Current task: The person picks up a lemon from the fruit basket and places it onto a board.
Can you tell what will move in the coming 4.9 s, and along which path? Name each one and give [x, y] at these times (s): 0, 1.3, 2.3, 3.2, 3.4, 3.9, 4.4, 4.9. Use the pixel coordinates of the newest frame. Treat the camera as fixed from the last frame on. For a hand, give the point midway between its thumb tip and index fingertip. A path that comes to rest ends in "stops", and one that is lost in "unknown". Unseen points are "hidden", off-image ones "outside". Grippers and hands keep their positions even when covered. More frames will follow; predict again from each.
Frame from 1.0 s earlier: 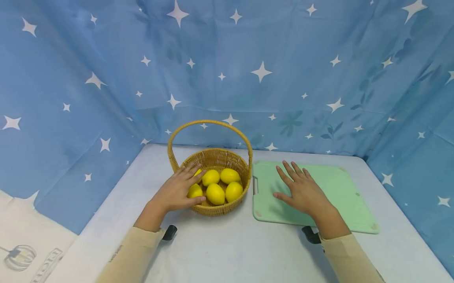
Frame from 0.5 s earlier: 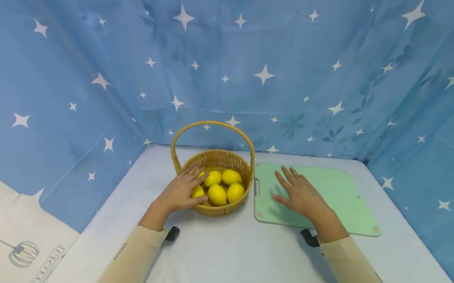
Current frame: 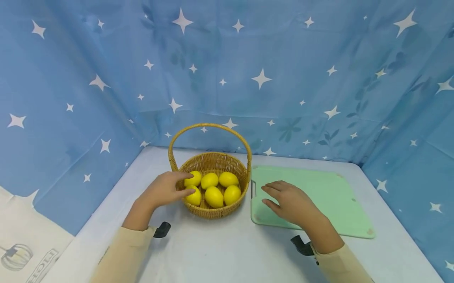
yellow lemon: [232, 195] [230, 196] [229, 190] [242, 183] [251, 182] [264, 179] [267, 175] [266, 173]
left hand: [197, 186] [185, 183] stops
right hand: [264, 198] [230, 191] [227, 191] [242, 185] [251, 183] [263, 180] [268, 174] [267, 172]

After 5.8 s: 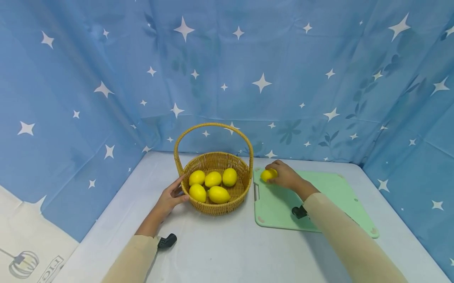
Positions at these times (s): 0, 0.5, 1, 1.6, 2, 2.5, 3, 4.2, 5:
right hand: [270, 175] [269, 176] [269, 174] [270, 173] [269, 177] [254, 186] [239, 186] [226, 176] [226, 179]

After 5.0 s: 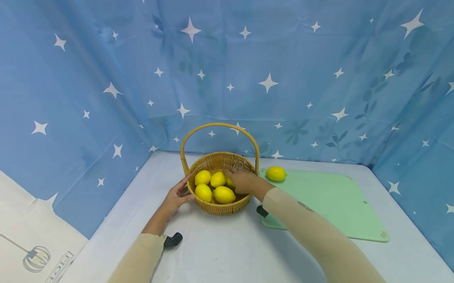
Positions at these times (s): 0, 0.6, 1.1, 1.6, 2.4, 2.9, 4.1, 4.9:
yellow lemon: [231, 182] [231, 185] [233, 186] [234, 184] [239, 182] [251, 184] [285, 193] [305, 188]
right hand: [232, 179] [233, 179] [237, 182] [238, 181] [244, 181] [256, 185] [290, 196] [309, 189]

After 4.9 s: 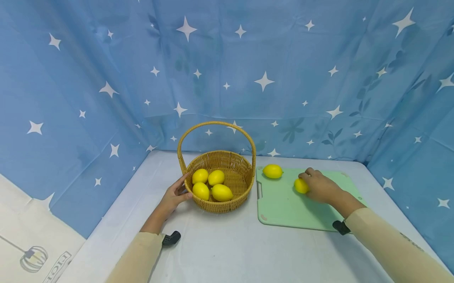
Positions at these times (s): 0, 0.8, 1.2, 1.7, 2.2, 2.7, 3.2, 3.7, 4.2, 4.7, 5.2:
yellow lemon: [302, 186] [302, 177] stops
right hand: [306, 186] [308, 177] [305, 174] [304, 174] [304, 174] [304, 173] [303, 172] [291, 176] [263, 183] [243, 188] [232, 185]

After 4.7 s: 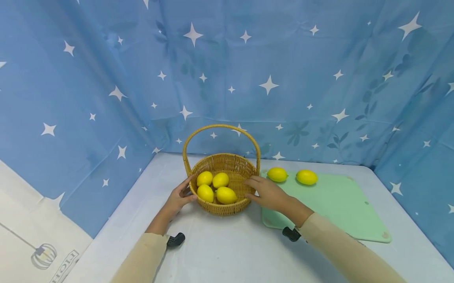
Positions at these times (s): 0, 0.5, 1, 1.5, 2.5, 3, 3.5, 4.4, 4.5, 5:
yellow lemon: [226, 196] [226, 196] [226, 196] [225, 196] [223, 195] [225, 194] [226, 193] [231, 188] [232, 188] [240, 187]
right hand: [248, 191] [236, 187] [231, 189] [228, 190] [224, 196] [226, 196] [227, 195] [233, 191] [234, 191] [241, 189]

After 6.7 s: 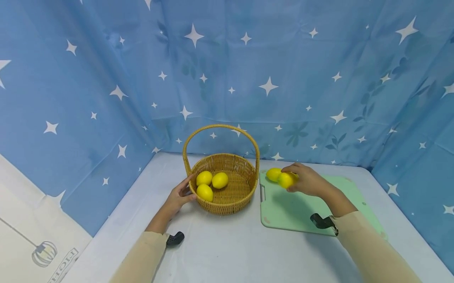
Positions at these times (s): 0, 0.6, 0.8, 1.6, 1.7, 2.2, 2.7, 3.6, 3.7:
yellow lemon: [287, 180] [301, 186] [306, 188] [325, 190] [327, 190] [335, 183] [337, 181] stops
right hand: [288, 181] [303, 186] [308, 189] [327, 192] [330, 192] [338, 185] [340, 183] stops

